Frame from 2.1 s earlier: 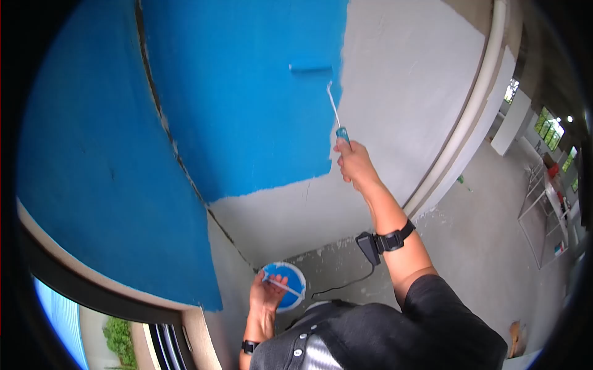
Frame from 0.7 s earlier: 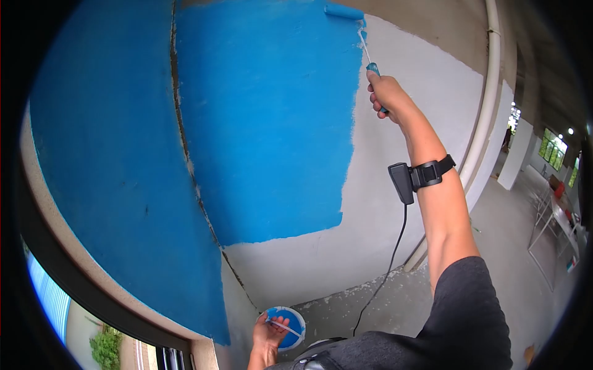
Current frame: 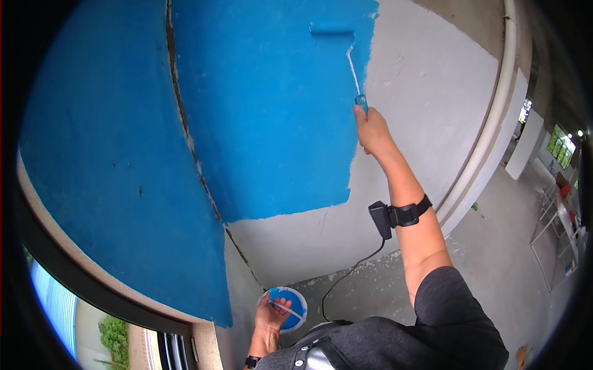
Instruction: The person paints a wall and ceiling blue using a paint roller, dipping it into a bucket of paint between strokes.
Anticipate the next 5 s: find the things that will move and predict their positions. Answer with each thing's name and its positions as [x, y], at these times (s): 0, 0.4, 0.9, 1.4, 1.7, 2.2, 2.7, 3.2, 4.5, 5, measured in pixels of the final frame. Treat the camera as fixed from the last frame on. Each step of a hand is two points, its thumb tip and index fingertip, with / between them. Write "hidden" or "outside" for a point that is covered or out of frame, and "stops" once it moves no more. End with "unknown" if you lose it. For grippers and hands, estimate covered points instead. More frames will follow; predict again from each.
small blue paint roller: [352, 67] [343, 148] [340, 173] [339, 177] [332, 208] [336, 202] [334, 204] [331, 221] [319, 217] [308, 226]
left hand: [265, 294]/[277, 299] [267, 293]/[278, 298] [266, 297]/[276, 301] [262, 306]/[273, 309] stops
right hand: [355, 109]/[359, 125] [345, 188]/[348, 193] [340, 207]/[342, 212] [336, 211]/[337, 218] [332, 234]/[335, 238] [336, 233]/[338, 238] [334, 234]/[337, 239] [333, 247]/[337, 251] [325, 242]/[326, 249] [310, 252]/[309, 261]

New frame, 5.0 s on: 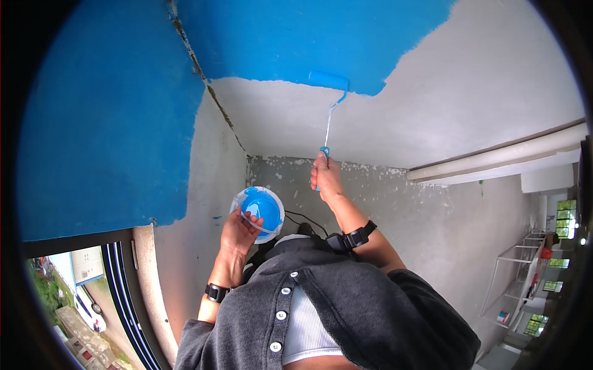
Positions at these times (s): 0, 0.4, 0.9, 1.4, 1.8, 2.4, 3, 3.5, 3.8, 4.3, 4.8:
small blue paint roller: [329, 118] [320, 108] [322, 84] [323, 68] [303, 100] [297, 98] [297, 102] [297, 107] [295, 108] [314, 87] [334, 52]
small white bucket of blue paint: [258, 214] [252, 216] [246, 219] [245, 220] [240, 221] [240, 223] [234, 222] [233, 221] [231, 220] [235, 220] [237, 222]
left hand: [238, 207]/[249, 214] [236, 209]/[246, 216] [232, 212]/[241, 218] [233, 212]/[241, 218] [227, 214]/[236, 220] [226, 218]/[234, 224] [220, 218]/[229, 224] stops
right hand: [319, 153]/[315, 165] [313, 147]/[310, 159] [309, 128]/[306, 142] [307, 113]/[303, 128] [291, 140]/[288, 153] [284, 139]/[283, 150] [284, 138]/[280, 150] [284, 143]/[279, 155] [284, 141]/[278, 153] [303, 130]/[299, 143] [318, 103]/[310, 119]

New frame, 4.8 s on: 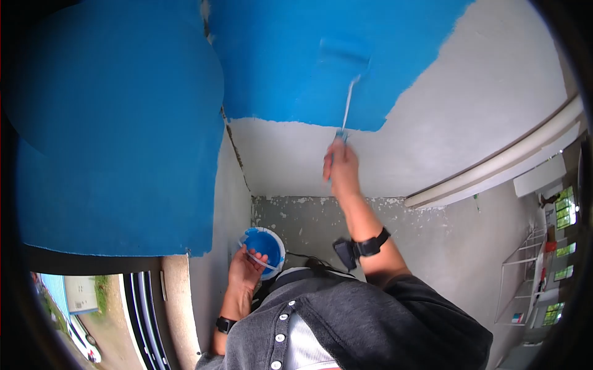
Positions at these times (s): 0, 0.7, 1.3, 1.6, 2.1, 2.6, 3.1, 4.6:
small blue paint roller: [349, 94] [414, 34] [433, 45] [368, 146] [454, 48] [453, 56] [468, 44] [357, 160]
small white bucket of blue paint: [260, 253] [264, 255] [283, 260] [299, 257] [308, 257] [301, 248] [304, 254] [294, 253]
left hand: [243, 245]/[252, 251] [247, 247]/[255, 254] [268, 248]/[275, 255] [276, 249]/[286, 256] [288, 243]/[297, 250] [283, 234]/[292, 242] [287, 237]/[296, 244] [277, 247]/[284, 249]
right hand: [338, 139]/[331, 153] [397, 82]/[383, 97] [416, 85]/[403, 102] [365, 174]/[361, 183] [438, 93]/[425, 110] [441, 97]/[430, 111] [451, 79]/[440, 93] [353, 189]/[349, 201]

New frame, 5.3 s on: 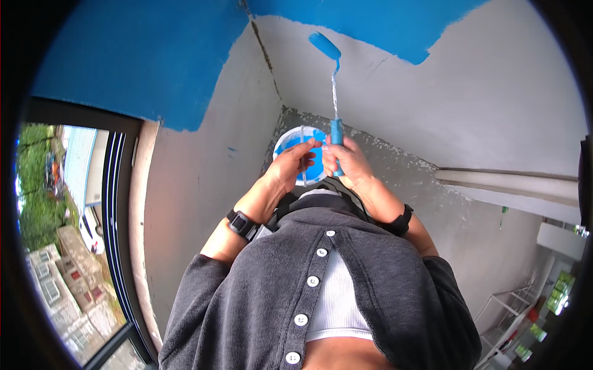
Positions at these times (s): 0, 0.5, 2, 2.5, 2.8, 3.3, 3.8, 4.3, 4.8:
small blue paint roller: [335, 92] [309, 120] [293, 248] [273, 249] [270, 240] [289, 202] [297, 165] [312, 36] hidden
small white bucket of blue paint: [302, 155] [319, 170] [335, 244] [308, 262] [306, 252] [333, 229] [335, 210] [314, 229] [271, 259]
left hand: [307, 140]/[319, 147] [328, 159]/[330, 155] [309, 254]/[321, 251] [296, 259]/[306, 258] [290, 252]/[301, 252] [316, 215]/[327, 211] [329, 189]/[330, 177] [279, 228]/[292, 218] [243, 260]/[254, 254]
right hand: [326, 147]/[329, 147] [319, 178]/[311, 168] unknown

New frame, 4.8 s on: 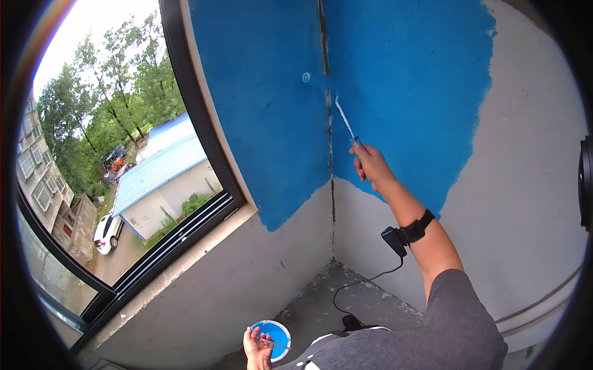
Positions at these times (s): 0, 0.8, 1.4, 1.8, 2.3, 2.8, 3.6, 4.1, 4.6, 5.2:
small blue paint roller: [342, 113] [333, 81] [328, 61] outside [312, 26] [311, 122] [314, 291] [308, 296] [314, 283] [316, 284]
small white bucket of blue paint: [269, 340] [293, 311] [283, 315] [281, 310] [277, 312] [273, 312] [284, 296] [293, 300] [284, 291] [289, 293]
left hand: [247, 328]/[258, 330] [262, 311]/[272, 311] [258, 309]/[266, 308] [258, 304]/[264, 304] [255, 301]/[261, 302] [251, 301]/[258, 302] [271, 286]/[278, 290] [277, 287]/[284, 292] [257, 280]/[269, 283] [259, 280]/[271, 284]
right hand: [355, 146]/[351, 154] [345, 103]/[349, 112] [344, 76]/[348, 87] [322, 4]/[331, 24] [332, 47]/[339, 58] [326, 151]/[333, 155] [340, 290]/[347, 286] [332, 292]/[335, 291] [347, 288]/[349, 281] [352, 285]/[350, 277]

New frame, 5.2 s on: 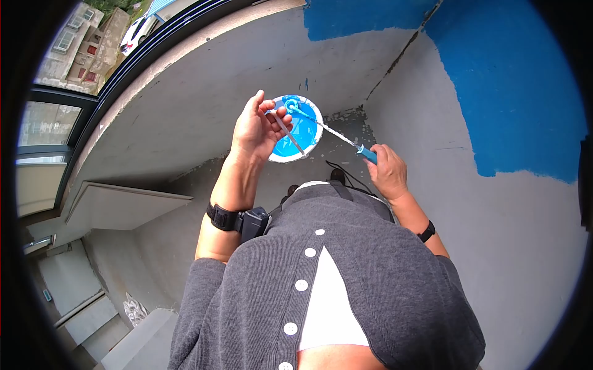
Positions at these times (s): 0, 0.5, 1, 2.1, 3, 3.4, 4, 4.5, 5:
small white bucket of blue paint: [291, 128] [293, 126] [286, 137] [274, 147] [266, 149] [258, 154] [259, 155] [270, 146] [276, 147]
left hand: [259, 94]/[273, 105] [260, 95]/[275, 106] [262, 102]/[268, 119] [252, 116]/[256, 130] [247, 119]/[253, 131] [238, 127]/[244, 138] [239, 129]/[244, 140] [248, 121]/[253, 132] [256, 116]/[264, 126]

